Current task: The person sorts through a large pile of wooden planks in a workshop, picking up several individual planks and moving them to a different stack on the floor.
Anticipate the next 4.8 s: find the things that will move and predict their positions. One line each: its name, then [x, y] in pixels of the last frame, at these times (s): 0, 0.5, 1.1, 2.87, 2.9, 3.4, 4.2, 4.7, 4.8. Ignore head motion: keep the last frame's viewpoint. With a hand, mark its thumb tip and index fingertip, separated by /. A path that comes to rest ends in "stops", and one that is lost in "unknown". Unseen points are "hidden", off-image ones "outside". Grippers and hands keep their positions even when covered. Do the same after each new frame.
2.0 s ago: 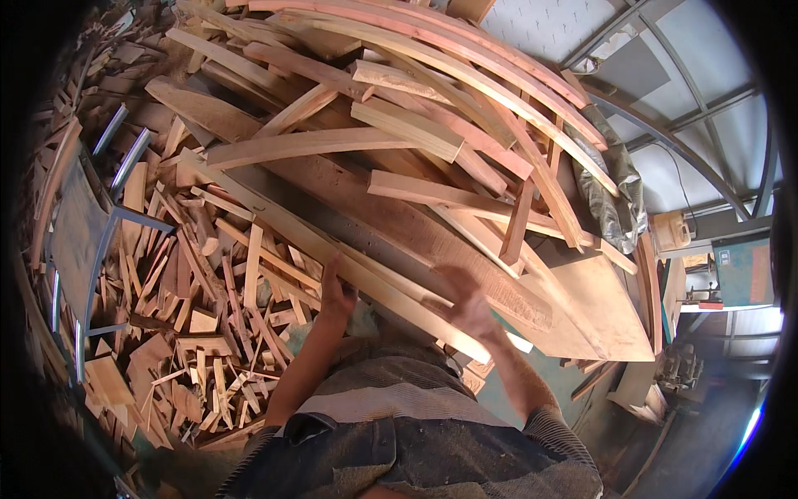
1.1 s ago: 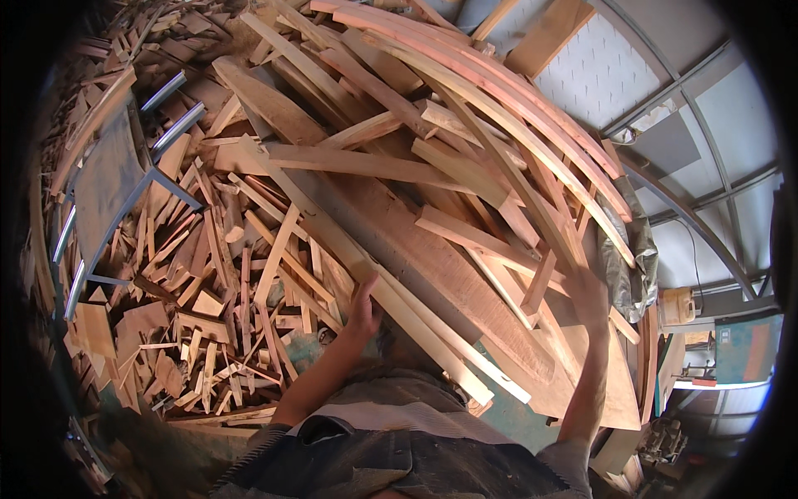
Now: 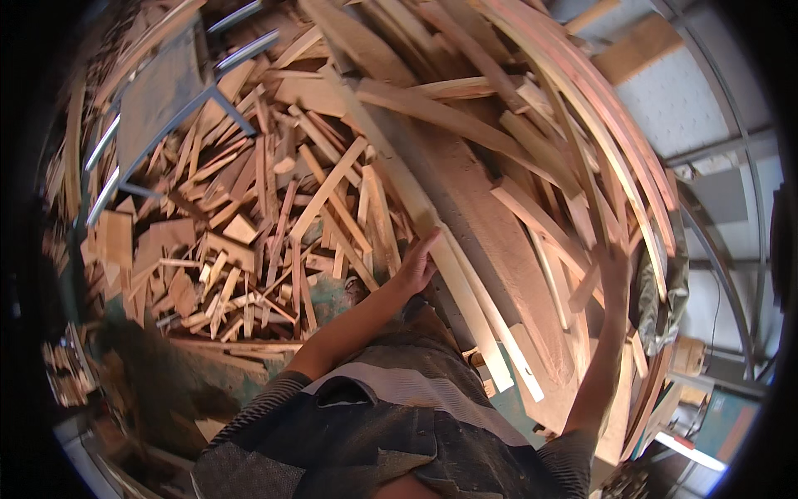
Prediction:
short pale wood block: [539, 152] [539, 152] [539, 152] [545, 151] [542, 150] [523, 228] [614, 231] [637, 297] [636, 291]
tan curved plank: [577, 156] [442, 208] [437, 265] [432, 245] stops
pale straight plank: [426, 225] [424, 220] [421, 234] [424, 264] stops
left hand: [434, 233]/[441, 229] [423, 233]/[438, 229] [411, 232]/[433, 224] [411, 231]/[435, 228] [412, 231]/[435, 228] [414, 233]/[439, 229] [404, 225]/[425, 219] [404, 225]/[416, 216] [395, 222]/[416, 215]
right hand: [597, 248]/[600, 252] [492, 333]/[511, 314] [459, 313]/[477, 293] [558, 172]/[577, 159] [555, 168]/[573, 157] [537, 272]/[547, 260] [603, 275]/[615, 273] [632, 309]/[635, 316] [632, 302]/[635, 309]

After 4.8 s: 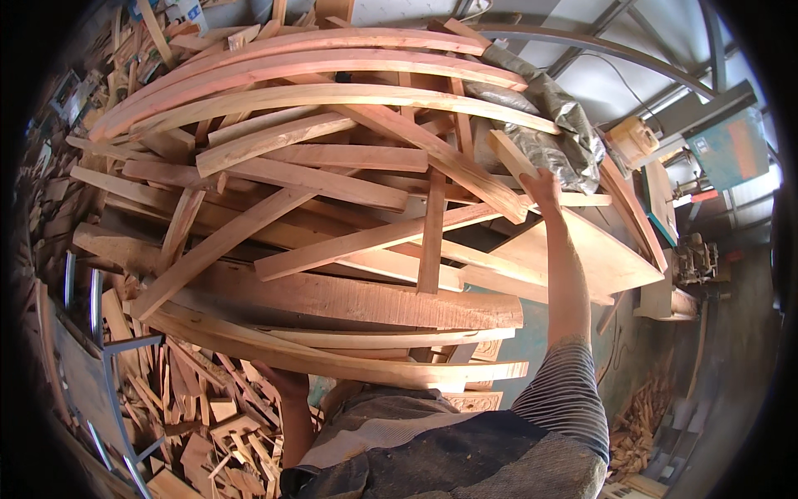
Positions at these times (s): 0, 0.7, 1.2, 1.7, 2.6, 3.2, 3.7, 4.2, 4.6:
long pale curved plank: [362, 95] [336, 92] [303, 113] [257, 223] [387, 333] [323, 315] [676, 381] [631, 397] [495, 439]
left hand: [248, 361]/[264, 330] [256, 360]/[274, 331] [264, 364]/[285, 331] [271, 349]/[290, 318] [249, 349]/[268, 316] [252, 347]/[267, 317] [249, 342]/[270, 310] [244, 331]/[275, 304] [228, 325]/[258, 299]
right hand: [521, 176]/[532, 175] [406, 111]/[414, 89] [381, 121]/[384, 102] [412, 257]/[415, 229] [333, 342]/[342, 314] [362, 322]/[380, 279] [681, 315]/[659, 280] [614, 403]/[598, 394] [474, 457]/[462, 458]

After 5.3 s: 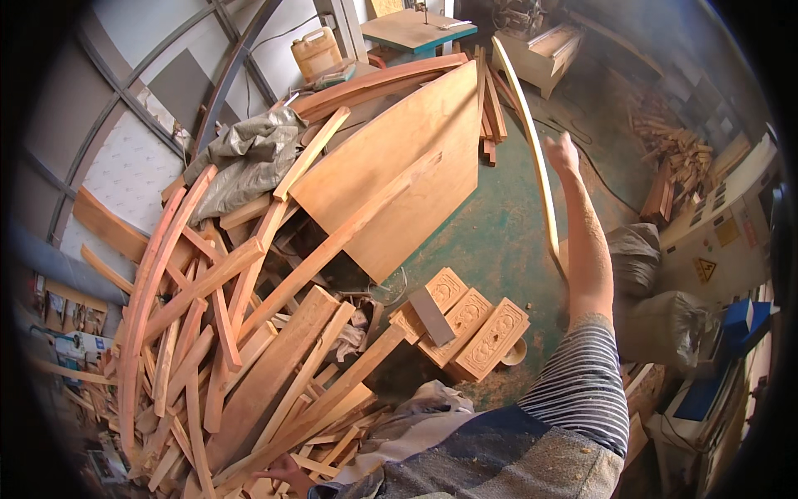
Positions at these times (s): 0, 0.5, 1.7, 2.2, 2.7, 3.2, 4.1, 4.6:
long pink curved plank: [147, 287] [147, 287] [147, 287] [143, 327] [157, 367] [170, 423] [215, 474] [220, 470]
long pink curved plank: [136, 279] [136, 279] [136, 279] [136, 279] [136, 279] [136, 279] [148, 315] [163, 298]
left hand: [249, 473]/[253, 449] [270, 469]/[273, 441] [267, 436]/[270, 448] [295, 443]/[295, 456] [271, 430]/[276, 444] [254, 450]/[246, 462] [214, 488]/[203, 463] [222, 485]/[212, 463]
right hand: [545, 136]/[561, 138] [458, 342]/[458, 340] [196, 256]/[191, 245] [174, 268]/[159, 258] [215, 309]/[214, 295] [244, 376]/[237, 353] [152, 293]/[136, 283] [159, 294]/[148, 289]

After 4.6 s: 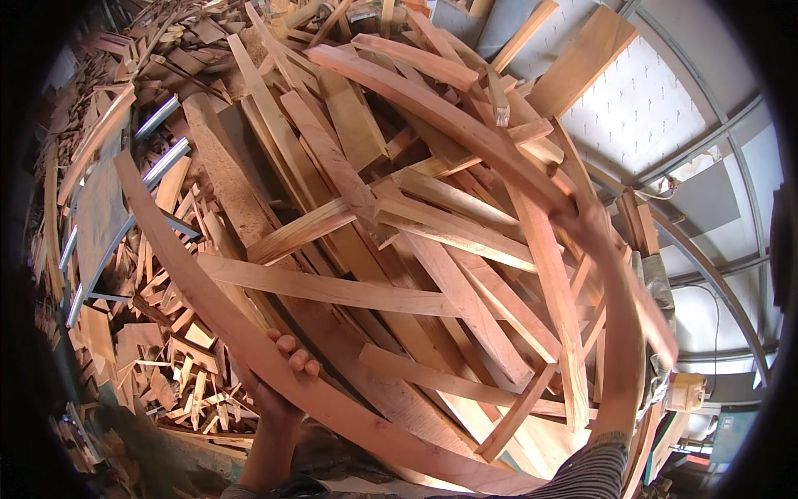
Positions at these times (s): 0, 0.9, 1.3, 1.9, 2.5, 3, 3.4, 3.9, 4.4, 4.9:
long pink curved plank: [268, 362] [267, 401] [243, 390] [238, 375] [251, 407] [280, 459] outside outside outside outside
long pink curved plank: [524, 172] [312, 353] [272, 354] [252, 353] [271, 371] [302, 427] [347, 498] outside outside outside
salmon curved plank: [546, 262] [546, 262] [546, 262] [538, 233] [531, 376] outside outside outside outside outside
left hand: [232, 348]/[273, 331] [278, 407]/[343, 387] [258, 408]/[315, 391] [246, 407]/[292, 390] [251, 422]/[301, 404] [257, 468]/[308, 464] outside outside outside outside
right hand: [560, 220]/[568, 194] [385, 487]/[407, 464] [350, 489]/[372, 466] [527, 249]/[545, 230] [524, 456]/[534, 441] outside outside outside outside outside

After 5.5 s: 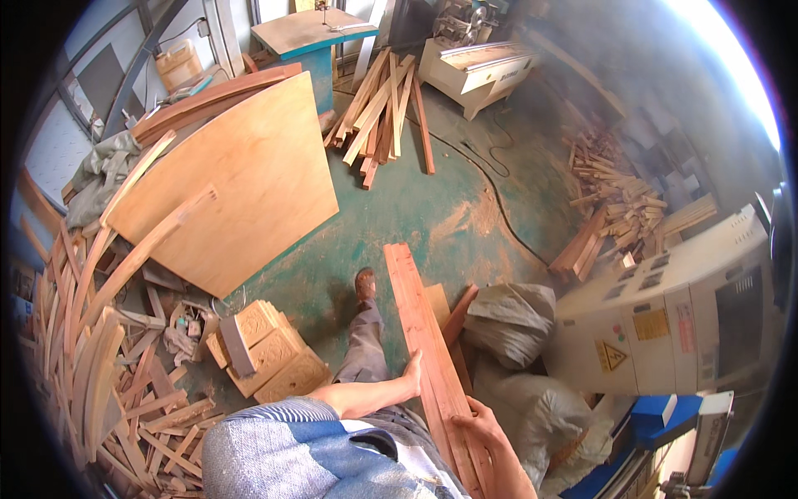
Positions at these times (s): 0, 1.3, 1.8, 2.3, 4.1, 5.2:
left hand: [418, 347]/[426, 354] [306, 346]/[303, 353] [389, 372]/[387, 376] [364, 392]/[365, 395] [402, 493]/[409, 495] [221, 496]/outside
right hand: [453, 419]/[457, 399] [463, 291]/[469, 291] [392, 208]/[394, 206] [391, 264]/[390, 264] [346, 372]/[340, 367] [76, 345]/[80, 341]

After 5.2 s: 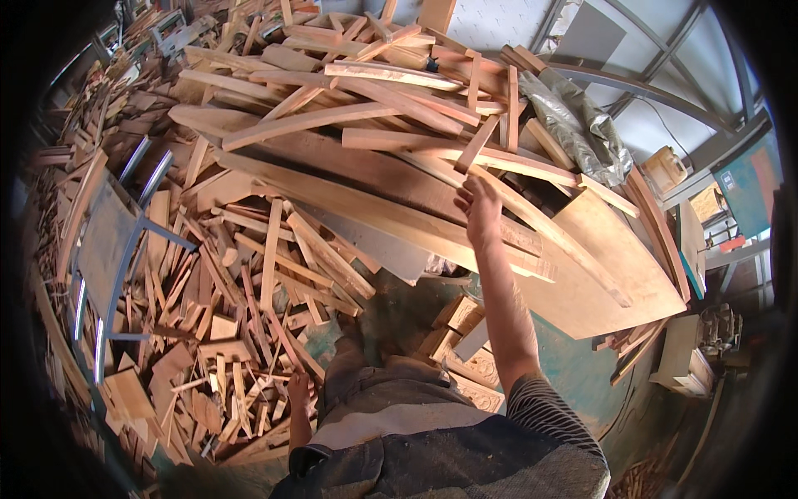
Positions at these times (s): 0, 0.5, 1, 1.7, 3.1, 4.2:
tan curved plank: [387, 210] [387, 210] [387, 210] [387, 210] [323, 229] [367, 237]
short reddish-brown stick: [476, 143] [490, 158] [380, 166] [317, 197] [325, 244] [347, 236]
pale straight plank: [374, 218] [374, 218] hidden hidden [340, 240] [356, 257]
pale plank with dark holes: hidden hidden hidden hidden [329, 206] [372, 223]
left hand: [307, 375]/[304, 382] [317, 254]/[313, 252] [332, 201]/[329, 210] [347, 208]/[329, 216] [323, 230]/[336, 228] [337, 223]/[350, 229]
right hand: [474, 177]/[468, 175] [505, 184]/[494, 186] [452, 244]/[447, 216] [368, 231]/[371, 208] [379, 239]/[384, 221] [376, 235]/[390, 226]

